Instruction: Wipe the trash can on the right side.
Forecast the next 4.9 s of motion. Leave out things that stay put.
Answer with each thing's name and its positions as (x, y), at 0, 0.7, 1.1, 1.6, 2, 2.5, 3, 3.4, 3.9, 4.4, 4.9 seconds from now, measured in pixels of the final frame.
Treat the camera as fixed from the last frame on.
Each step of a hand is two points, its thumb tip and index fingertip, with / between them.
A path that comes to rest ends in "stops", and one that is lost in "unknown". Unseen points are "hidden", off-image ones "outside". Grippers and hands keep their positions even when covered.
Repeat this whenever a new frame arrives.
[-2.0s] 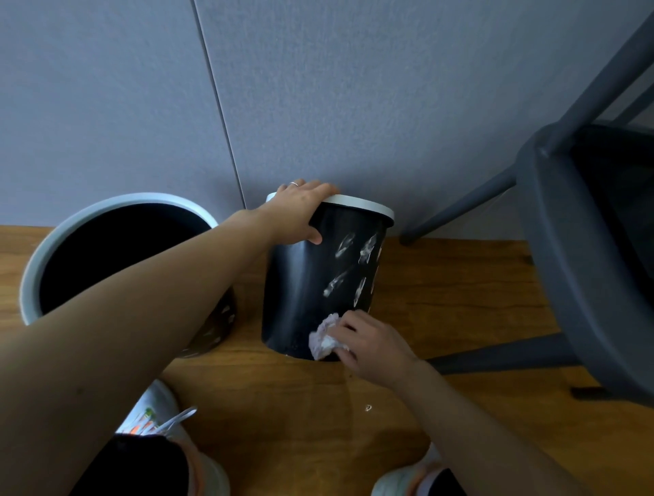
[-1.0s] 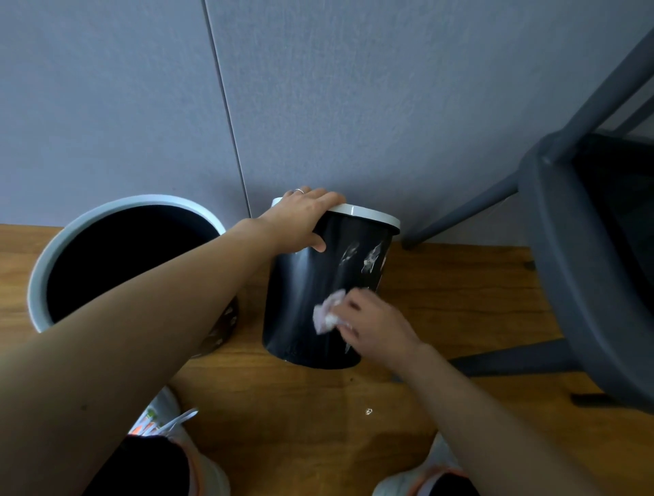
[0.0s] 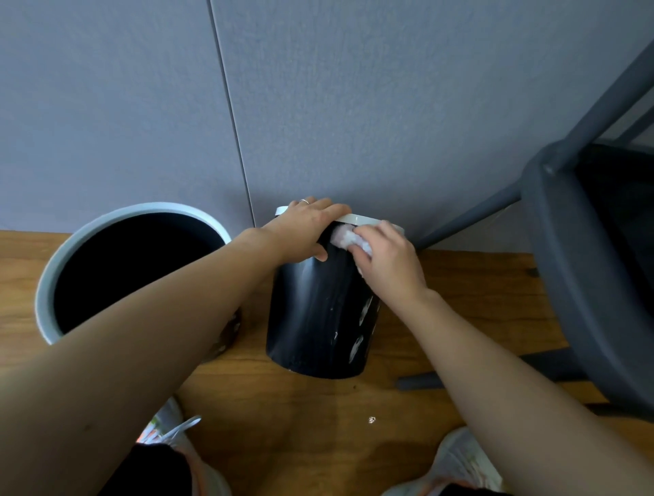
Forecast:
white and pink striped rag: (350, 239) (329, 338) (335, 304) (345, 298) (340, 320) (335, 361) (331, 358) (332, 361) (342, 262) (340, 290) (333, 324)
left hand: (322, 255)/(346, 209) (323, 255)/(344, 210) (324, 253)/(345, 208) (324, 253)/(344, 209) (320, 252)/(338, 207) (309, 249)/(330, 207) (333, 260)/(353, 208) (325, 252)/(348, 203) (330, 251)/(354, 204) (327, 252)/(354, 205) (320, 259)/(350, 215)
right hand: (356, 246)/(358, 237) (344, 349)/(337, 340) (344, 316)/(337, 302) (354, 311)/(349, 299) (349, 331)/(340, 319) (345, 365)/(335, 362) (342, 367)/(335, 361) (343, 372)/(336, 366) (348, 269)/(346, 253) (349, 295)/(341, 277) (344, 337)/(338, 329)

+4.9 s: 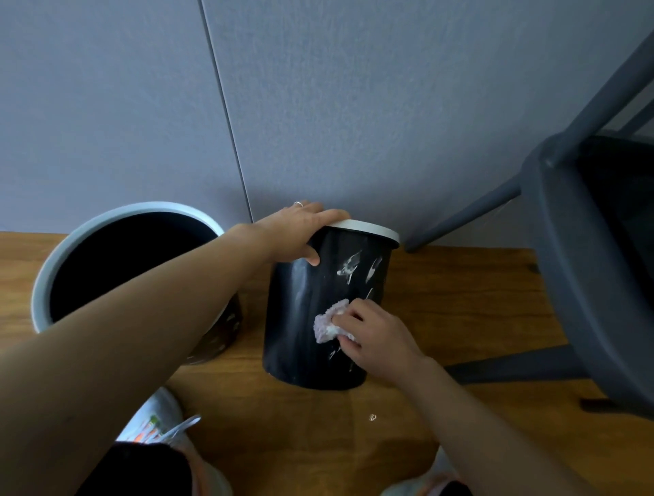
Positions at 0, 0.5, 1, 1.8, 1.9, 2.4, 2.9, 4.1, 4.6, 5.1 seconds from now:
black trash can with white rim and deer logo: (324, 302) (323, 299) (324, 300) (323, 294) stops
white and pink striped rag: (331, 322) (341, 261) (349, 243) (361, 242) (360, 241) (350, 259) (351, 238) (329, 286) (342, 235) (353, 237)
right hand: (342, 335)/(336, 327) (347, 270)/(345, 255) (359, 246)/(358, 237) (368, 248)/(369, 236) (367, 248)/(368, 235) (356, 269)/(353, 251) (362, 245)/(359, 232) (343, 290)/(334, 276) (353, 240)/(351, 226) (357, 248)/(363, 235)

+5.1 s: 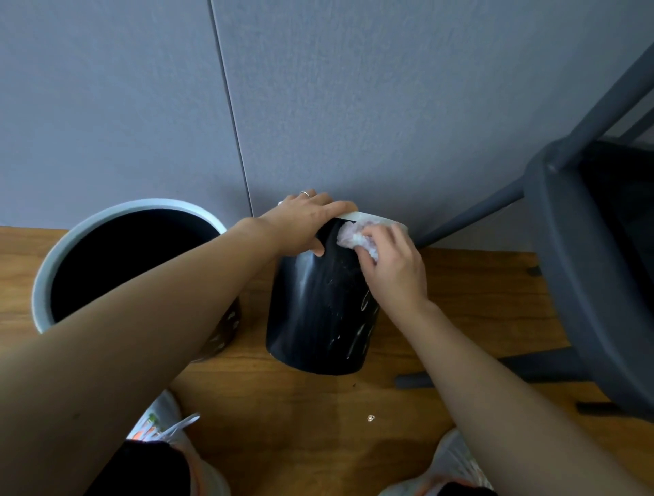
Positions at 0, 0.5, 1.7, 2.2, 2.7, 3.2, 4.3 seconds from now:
white and pink striped rag: (357, 237) (379, 263) (367, 262) (358, 269) (355, 236) (343, 258) (342, 279)
right hand: (360, 248)/(367, 235) (377, 266)/(388, 256) (352, 270)/(372, 252) (347, 272)/(368, 253) (370, 250)/(369, 231) (343, 264)/(346, 244) (345, 282)/(346, 270)

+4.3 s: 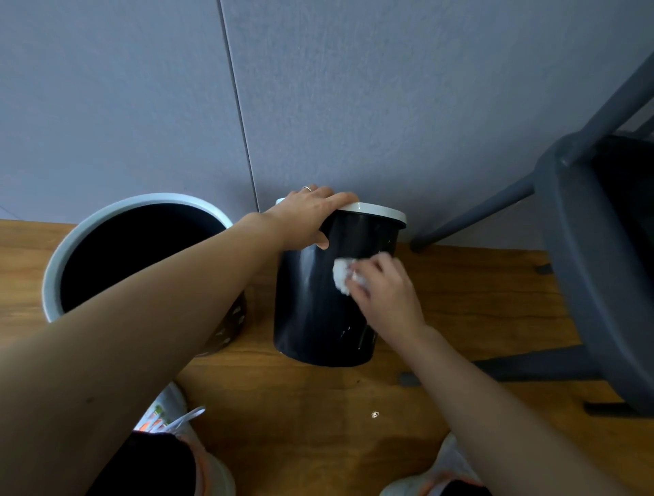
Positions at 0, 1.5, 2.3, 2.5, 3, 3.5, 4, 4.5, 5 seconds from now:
white and pink striped rag: (347, 275) (348, 345) (351, 285) (343, 312) (326, 335) (349, 297) (359, 247) (355, 238) (365, 263)
left hand: (325, 242)/(353, 196) (341, 244)/(368, 198) (331, 250)/(354, 202) (330, 249)/(353, 201) (328, 249)/(352, 200) (326, 249)/(350, 200) (326, 249)/(352, 199) (325, 250)/(352, 202) (322, 249)/(347, 203)
right hand: (351, 278)/(352, 266) (348, 352)/(347, 338) (351, 292)/(353, 277) (347, 318)/(342, 301) (330, 344)/(327, 331) (355, 304)/(351, 290) (361, 250)/(364, 236) (360, 243)/(364, 230) (366, 269)/(368, 255)

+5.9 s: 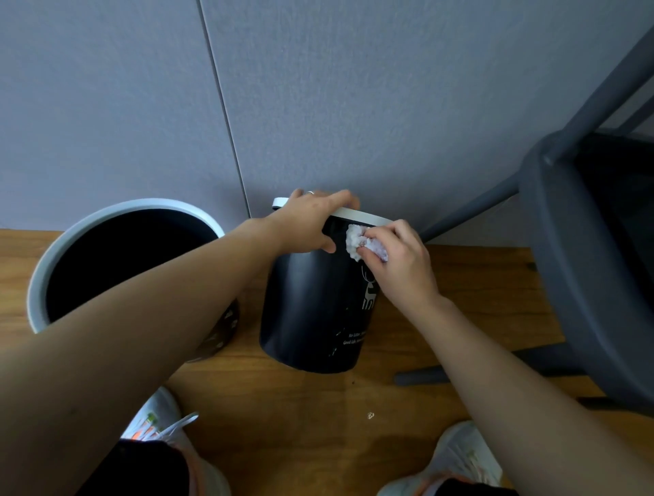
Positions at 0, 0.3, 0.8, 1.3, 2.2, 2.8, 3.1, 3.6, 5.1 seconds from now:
white and pink striped rag: (363, 242) (365, 242) (349, 273) (344, 257) (333, 315) (334, 297) (328, 364) (331, 344) (364, 250)
left hand: (334, 251)/(351, 212) (321, 245)/(347, 211) (312, 248)/(335, 203) (309, 250)/(333, 203) (312, 250)/(336, 202) (312, 250)/(334, 201) (314, 249)/(336, 202) (305, 252)/(326, 207) (314, 264)/(336, 213)
right hand: (364, 248)/(371, 234) (364, 247)/(371, 235) (349, 278)/(352, 264) (345, 262)/(349, 249) (334, 320)/(336, 309) (334, 304)/(339, 291) (329, 368)/(328, 357) (331, 349)/(333, 339) (365, 256)/(372, 254)

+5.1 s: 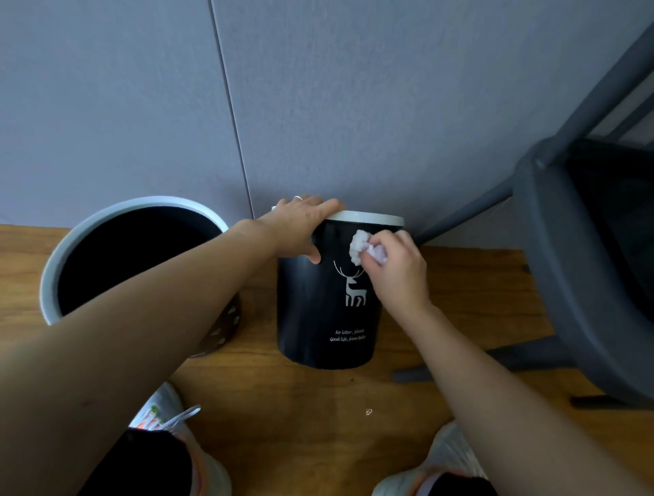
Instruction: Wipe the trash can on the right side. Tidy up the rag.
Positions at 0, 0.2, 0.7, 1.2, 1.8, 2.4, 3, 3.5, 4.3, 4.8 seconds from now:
white and pink striped rag: (365, 248) (373, 245) (412, 228) (388, 254) (388, 245) (370, 170) (367, 132) (364, 133) (347, 149) (370, 134)
left hand: (317, 261)/(338, 213) (323, 250)/(342, 217) (326, 280)/(342, 264) (324, 337)/(332, 326) (329, 343)/(339, 301) (358, 151)/(349, 142) (349, 108)/(347, 91) (301, 89)/(345, 70) (312, 94)/(309, 76) (385, 132)/(352, 125)
right hand: (366, 253)/(372, 252) (369, 247)/(378, 245) (405, 217)/(419, 222) (384, 238)/(395, 242) (386, 225)/(397, 234) (346, 183)/(365, 156) (390, 102)/(384, 124) (397, 97)/(380, 105) (371, 132)/(372, 111) (383, 106)/(360, 104)

